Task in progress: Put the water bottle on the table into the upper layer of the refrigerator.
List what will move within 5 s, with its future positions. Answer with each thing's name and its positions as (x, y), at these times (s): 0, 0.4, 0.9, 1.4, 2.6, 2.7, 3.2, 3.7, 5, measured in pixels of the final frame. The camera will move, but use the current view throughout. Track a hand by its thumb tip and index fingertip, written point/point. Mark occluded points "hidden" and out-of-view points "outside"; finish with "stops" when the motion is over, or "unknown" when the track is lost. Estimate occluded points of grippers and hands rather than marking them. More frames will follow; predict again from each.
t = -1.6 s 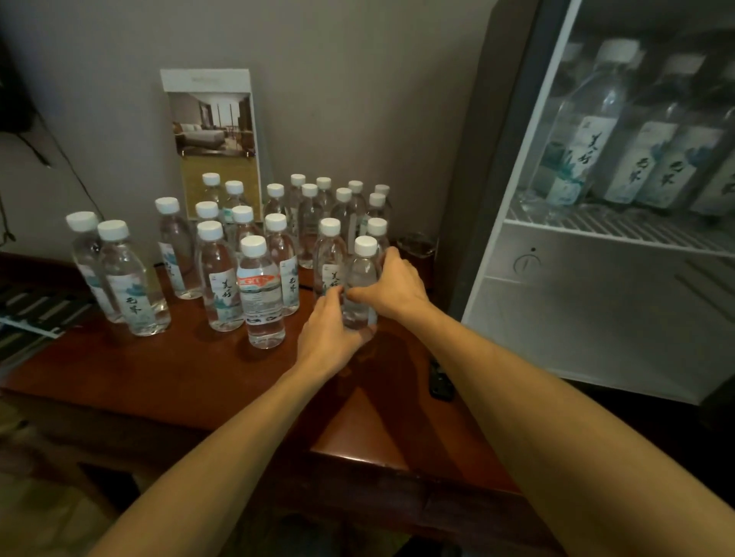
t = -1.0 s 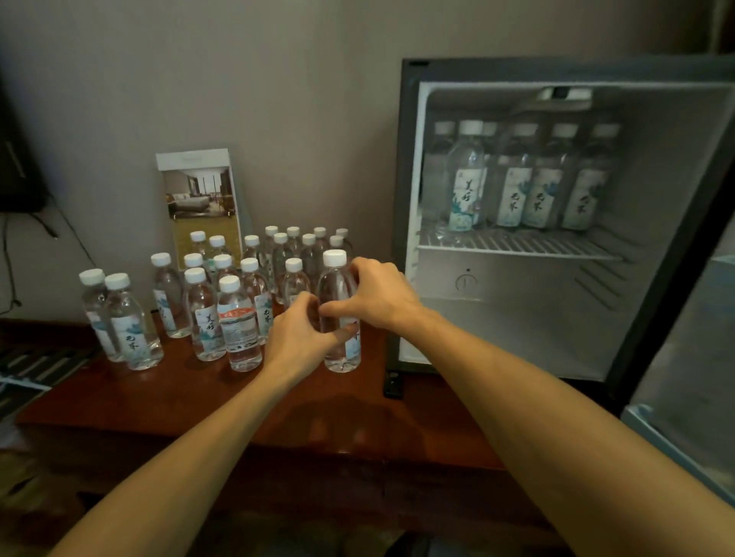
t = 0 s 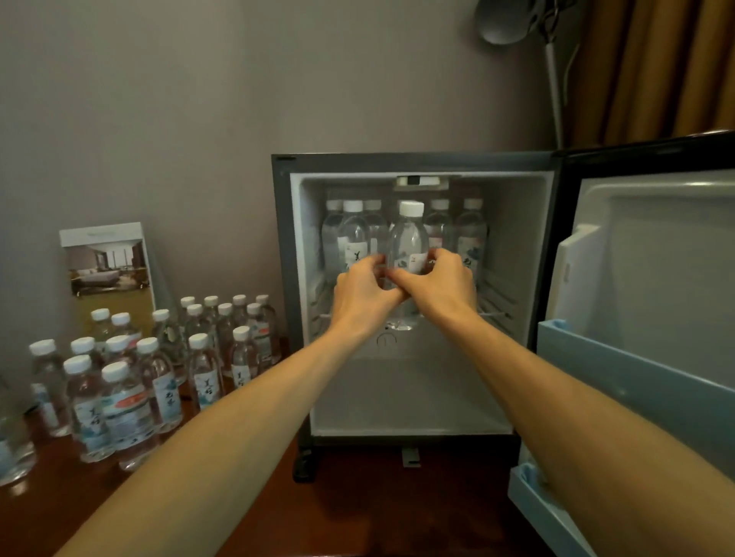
clear water bottle with white cap: (408, 262) (401, 249) (395, 248) stops
clear water bottle with white cap: (129, 417) (129, 417) (129, 417) (129, 417) (129, 417) (129, 417) (124, 413) (129, 417) (353, 307)
left hand: (416, 286)/(399, 267) (398, 274)/(383, 270) (392, 272)/(379, 278) (389, 274)/(374, 278) (151, 379)/(122, 361) (129, 400)/(100, 379) (135, 444)/(108, 423) (143, 442)/(115, 435) (357, 335)/(336, 321)
right hand: (380, 267)/(409, 273) (377, 255)/(405, 257) (389, 264)/(408, 252) (391, 270)/(405, 267) (158, 385)/(174, 360) (138, 401)/(158, 373) (106, 426)/(141, 395) (93, 438)/(128, 412) (310, 316)/(345, 296)

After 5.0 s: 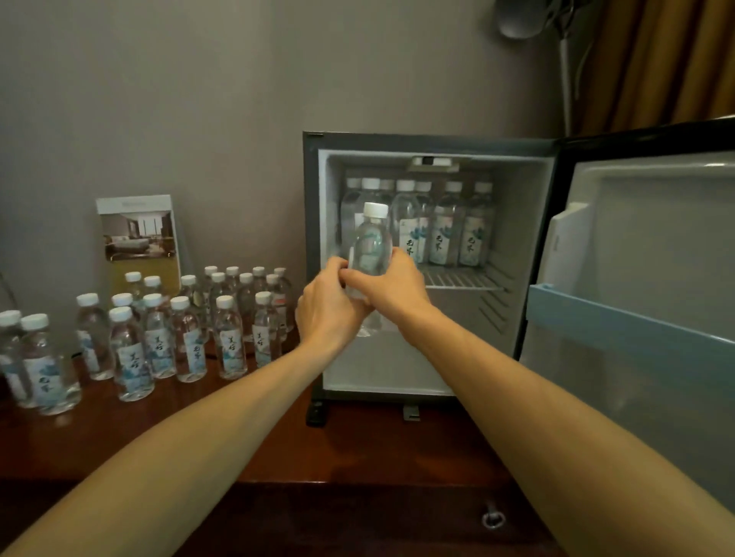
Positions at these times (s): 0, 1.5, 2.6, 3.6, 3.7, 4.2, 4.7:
clear water bottle with white cap: (370, 266) (438, 227) stops
left hand: (372, 293)/(354, 280) (434, 255)/(434, 235) (346, 260)/(358, 257) (226, 362)/(218, 353) (238, 366)/(232, 357) (265, 365)/(254, 348) (269, 365)/(254, 343)
right hand: (333, 271)/(362, 260) (430, 240)/(441, 229) (366, 240)/(370, 230) (252, 340)/(279, 312) (254, 338)/(284, 311) (253, 339)/(275, 318) (241, 340)/(264, 316)

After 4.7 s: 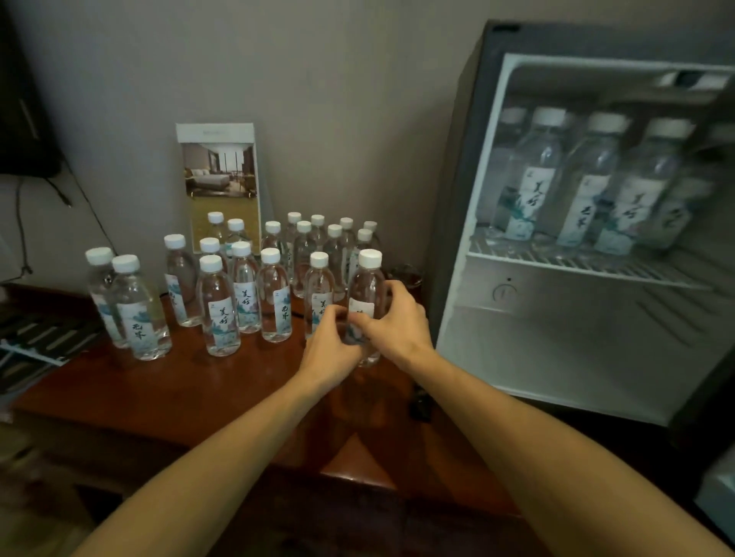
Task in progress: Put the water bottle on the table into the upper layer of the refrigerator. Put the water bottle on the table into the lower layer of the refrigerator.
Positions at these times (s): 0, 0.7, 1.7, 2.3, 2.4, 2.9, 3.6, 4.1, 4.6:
clear water bottle with white cap: (365, 307) (566, 259) (719, 196) (691, 198) (683, 199) stops
left hand: (376, 345)/(357, 316) (593, 316)/(544, 278) (694, 214)/(697, 244) (674, 254)/(694, 251) (658, 264)/(665, 248) (652, 286)/(670, 271) (449, 285)/(446, 287) (321, 319)/(306, 303) (324, 335)/(302, 308)
right hand: (347, 313)/(371, 285) (555, 261)/(580, 229) (718, 203)/outside (676, 221)/(682, 218) (671, 222)/(674, 223) (675, 230)/(701, 226) (458, 244)/(459, 231) (322, 303)/(341, 281) (310, 312)/(332, 291)

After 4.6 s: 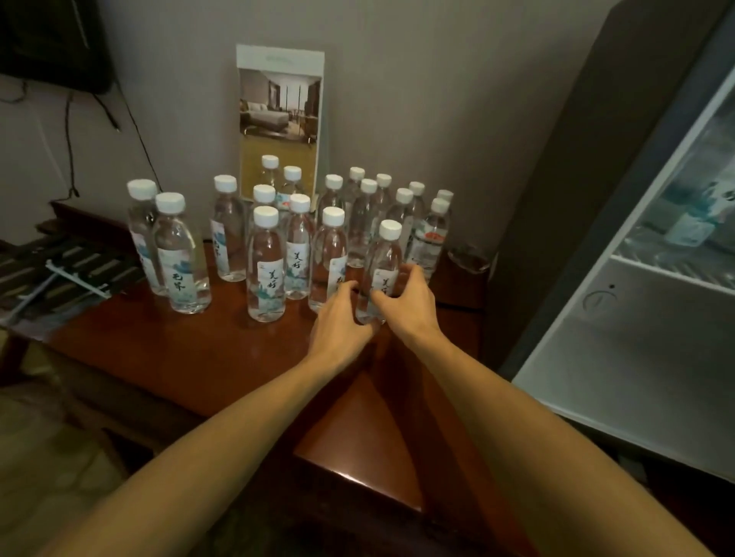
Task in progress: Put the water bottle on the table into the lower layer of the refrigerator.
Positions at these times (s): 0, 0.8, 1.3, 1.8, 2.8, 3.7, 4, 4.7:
clear water bottle with white cap: (380, 273) (397, 304) (519, 363) (678, 398) (593, 304) (566, 291) (570, 287) (570, 287)
left hand: (381, 317)/(359, 281) (398, 352)/(375, 334) (528, 431)/(477, 386) (670, 464)/(610, 405) (585, 340)/(564, 314) (571, 343)/(563, 314) (579, 365)/(584, 358) (369, 344)/(356, 325)
right hand: (369, 289)/(396, 267) (371, 323)/(404, 303) (483, 383)/(512, 356) (638, 404)/(633, 392) (567, 311)/(605, 297) (555, 303)/(574, 298) (577, 324)/(576, 316) (382, 320)/(392, 304)

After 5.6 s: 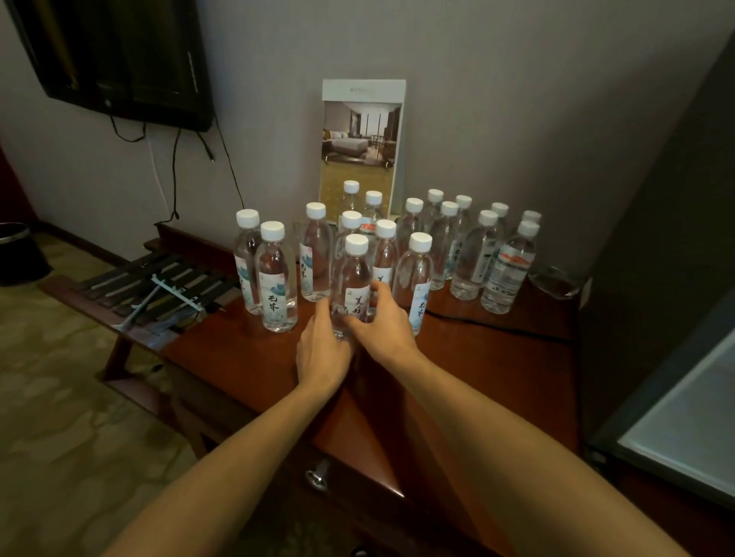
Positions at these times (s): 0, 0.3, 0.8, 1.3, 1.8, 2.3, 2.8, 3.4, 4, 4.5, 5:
clear water bottle with white cap: (353, 291) (351, 307) (456, 341) outside outside outside outside stops
left hand: (351, 329)/(337, 298) (360, 347)/(343, 329) (482, 402)/(439, 349) outside outside outside outside/(717, 359) outside outside (438, 396)/(412, 365) (281, 338)/(254, 311)
right hand: (338, 313)/(363, 284) (342, 333)/(364, 299) (440, 372)/(471, 328) outside outside outside outside outside outside (453, 380)/(458, 356) (288, 309)/(308, 278)

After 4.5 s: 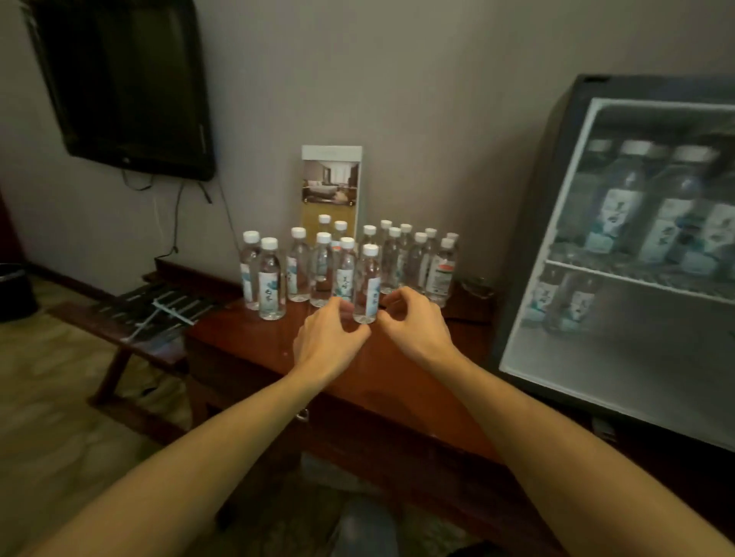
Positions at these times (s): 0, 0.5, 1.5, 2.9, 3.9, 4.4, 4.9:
clear water bottle with white cap: (271, 280) (271, 280) (291, 289) (623, 343) (616, 315) (618, 313) (638, 309)
left hand: (369, 321)/(355, 308) (273, 314)/(254, 298) (296, 306)/(283, 292) (623, 366)/(600, 340) (602, 332)/(602, 330) (607, 333)/(608, 332) (567, 330)/(562, 334)
right hand: (377, 311)/(382, 302) (278, 292)/(292, 274) (283, 301)/(300, 280) (607, 360)/(617, 343) (609, 323)/(624, 306) (602, 323)/(619, 315) (565, 313)/(562, 312)

